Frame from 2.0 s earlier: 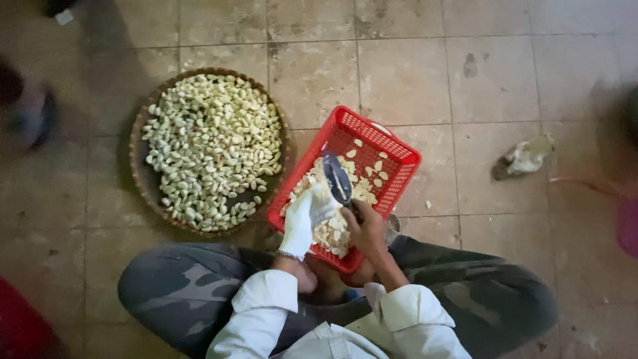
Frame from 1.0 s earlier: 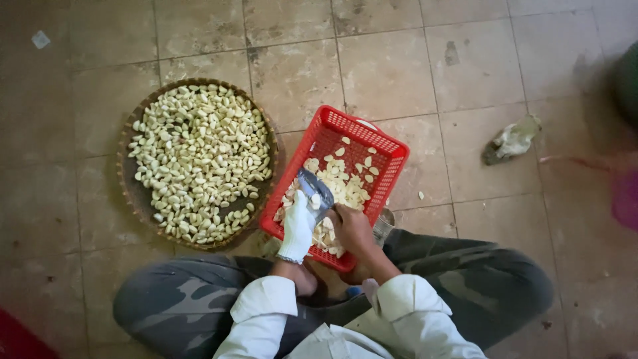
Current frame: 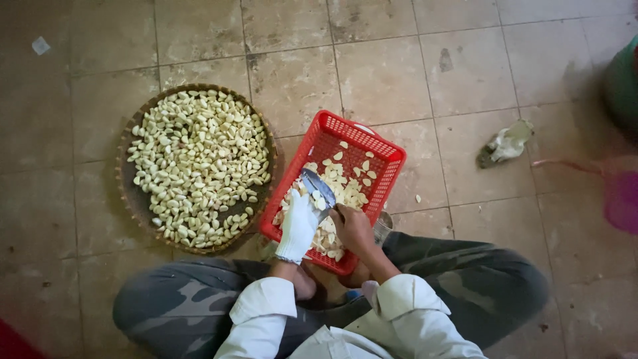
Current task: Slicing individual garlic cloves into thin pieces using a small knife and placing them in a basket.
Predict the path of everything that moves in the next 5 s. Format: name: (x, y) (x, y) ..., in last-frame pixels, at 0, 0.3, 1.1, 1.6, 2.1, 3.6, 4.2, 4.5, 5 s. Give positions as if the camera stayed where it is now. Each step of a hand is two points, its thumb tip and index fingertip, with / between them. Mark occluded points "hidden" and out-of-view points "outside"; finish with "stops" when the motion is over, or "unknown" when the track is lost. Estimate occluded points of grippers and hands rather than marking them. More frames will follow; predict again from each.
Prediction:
dark-bladed slicing knife: (319, 189) (313, 205) (326, 184) (331, 184) (326, 189) (327, 189) (313, 202) (318, 188) (317, 184)
peeled garlic clove: hidden hidden hidden hidden hidden (305, 196) (291, 196) (297, 185) hidden
left hand: (296, 191)/(312, 185) (286, 174)/(304, 191) (329, 204)/(328, 205) (263, 195)/(264, 202) (240, 221)/(234, 223) (291, 192)/(308, 189) (312, 208)/(297, 193) (288, 184)/(306, 178) (312, 200)/(319, 202)
right hand: (330, 212)/(337, 207) (322, 228)/(329, 220) (336, 214)/(346, 199) (339, 216)/(349, 203) (332, 219)/(343, 211) (333, 218)/(337, 217) (325, 224)/(331, 217) (326, 216)/(330, 213) (325, 222)/(333, 202)

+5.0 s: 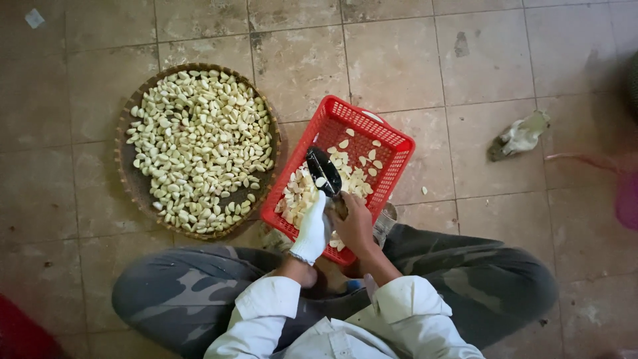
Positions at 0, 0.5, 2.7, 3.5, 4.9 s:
dark-bladed slicing knife: (324, 173) (317, 199) (320, 193) stops
left hand: (319, 189)/(325, 191) (290, 175)/(308, 181) (306, 195)/(311, 183) (314, 175)/(312, 180) (308, 181)/(312, 194)
right hand: (331, 212)/(340, 192) (332, 225)/(338, 214) (335, 219)/(341, 207) stops

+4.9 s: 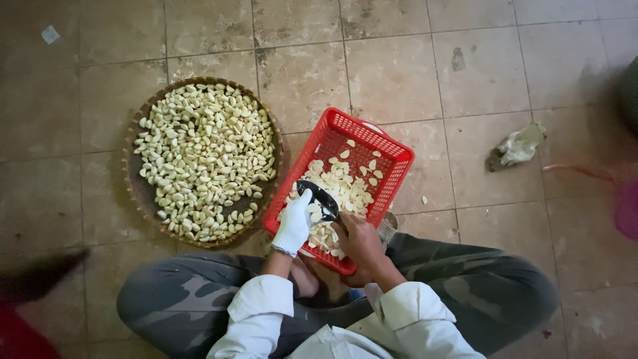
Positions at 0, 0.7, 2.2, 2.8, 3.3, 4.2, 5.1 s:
dark-bladed slicing knife: (319, 200) (320, 201) (330, 190) (321, 191) (317, 195) (325, 190) (341, 180)
left hand: (305, 191)/(310, 204) (315, 205)/(298, 198) (281, 196)/(279, 198) (215, 236)/(219, 239) (233, 214)/(235, 222) (256, 210)/(250, 205) (326, 227)/(326, 210)
right hand: (333, 225)/(338, 214) (333, 226)/(337, 215) (339, 219)/(349, 204) (329, 220)/(341, 205) stops

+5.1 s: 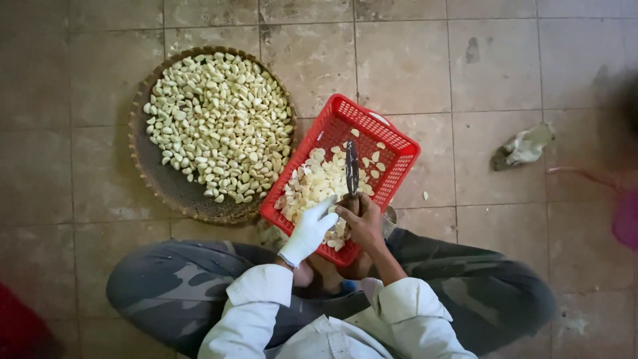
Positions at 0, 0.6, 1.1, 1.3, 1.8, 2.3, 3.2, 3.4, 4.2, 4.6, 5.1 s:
dark-bladed slicing knife: (352, 170) (357, 175) (324, 188) (317, 202) (322, 192) (327, 178) (333, 178) (335, 180) (328, 182) (329, 187) (337, 180)
peeled garlic clove: (332, 208) (304, 183) (305, 186) (303, 184) (299, 179) (309, 180) (312, 181) (314, 181) hidden hidden hidden
left hand: (336, 217)/(335, 199) (297, 183)/(301, 178) (300, 186)/(313, 183) (295, 183)/(305, 179) (296, 181)/(312, 178) (300, 178)/(320, 176) (301, 179)/(326, 176) (309, 181)/(320, 184) (340, 199)/(337, 186) (339, 207)/(338, 193) (249, 182)/(248, 186)
right hand: (339, 209)/(348, 199) (355, 204)/(354, 204) (333, 214)/(341, 202) (330, 225)/(335, 210) (334, 218)/(341, 204) (335, 207)/(343, 196) (341, 207)/(350, 195) (344, 207)/(353, 194) (341, 210)/(350, 195) (342, 212)/(350, 199) (346, 210)/(357, 196)

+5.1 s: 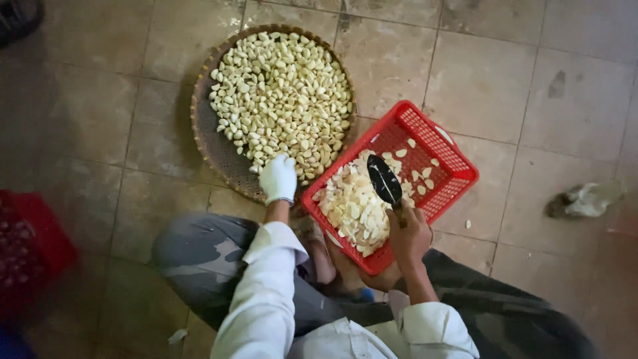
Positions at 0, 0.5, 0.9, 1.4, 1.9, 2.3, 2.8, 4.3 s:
dark-bladed slicing knife: (384, 181) (380, 182) (388, 177) (409, 182) (370, 183) (375, 188) (358, 196) (380, 176)
peeled garlic clove: hidden hidden hidden (382, 202) (366, 191) (352, 181) hidden (359, 174)
left hand: (294, 162)/(291, 165) (289, 172)/(285, 174) (287, 163)/(282, 162) (381, 209)/(381, 199) (376, 218)/(376, 208) (347, 168)/(351, 181) (356, 166)/(351, 176) (366, 191)/(361, 170)
right hand: (386, 213)/(402, 201) (382, 211)/(398, 199) (383, 208)/(394, 206) (388, 205)/(396, 218) (374, 215)/(382, 209) (386, 220)/(389, 215) (370, 224)/(375, 211) (386, 208)/(391, 200)

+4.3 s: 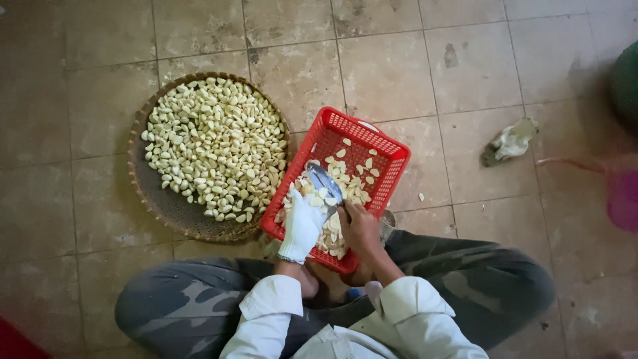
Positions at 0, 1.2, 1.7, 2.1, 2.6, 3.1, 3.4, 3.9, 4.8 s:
peeled garlic clove: hidden hidden hidden hidden (253, 188) (269, 189) (280, 189) (300, 189) (303, 186)
left hand: (315, 202)/(306, 185) (330, 202)/(329, 197) (285, 192)/(282, 188) (251, 201)/(247, 204) (254, 186)/(256, 185) (319, 208)/(324, 204) (320, 202)/(323, 202) (292, 187)/(310, 188) (299, 184)/(317, 181)
right hand: (338, 211)/(341, 203) (340, 211)/(346, 199) (345, 211)/(355, 198) (341, 214)/(350, 202) (336, 213)/(348, 204) (324, 220)/(334, 215) (328, 220)/(335, 204) (333, 218)/(338, 205) (335, 218)/(339, 208)

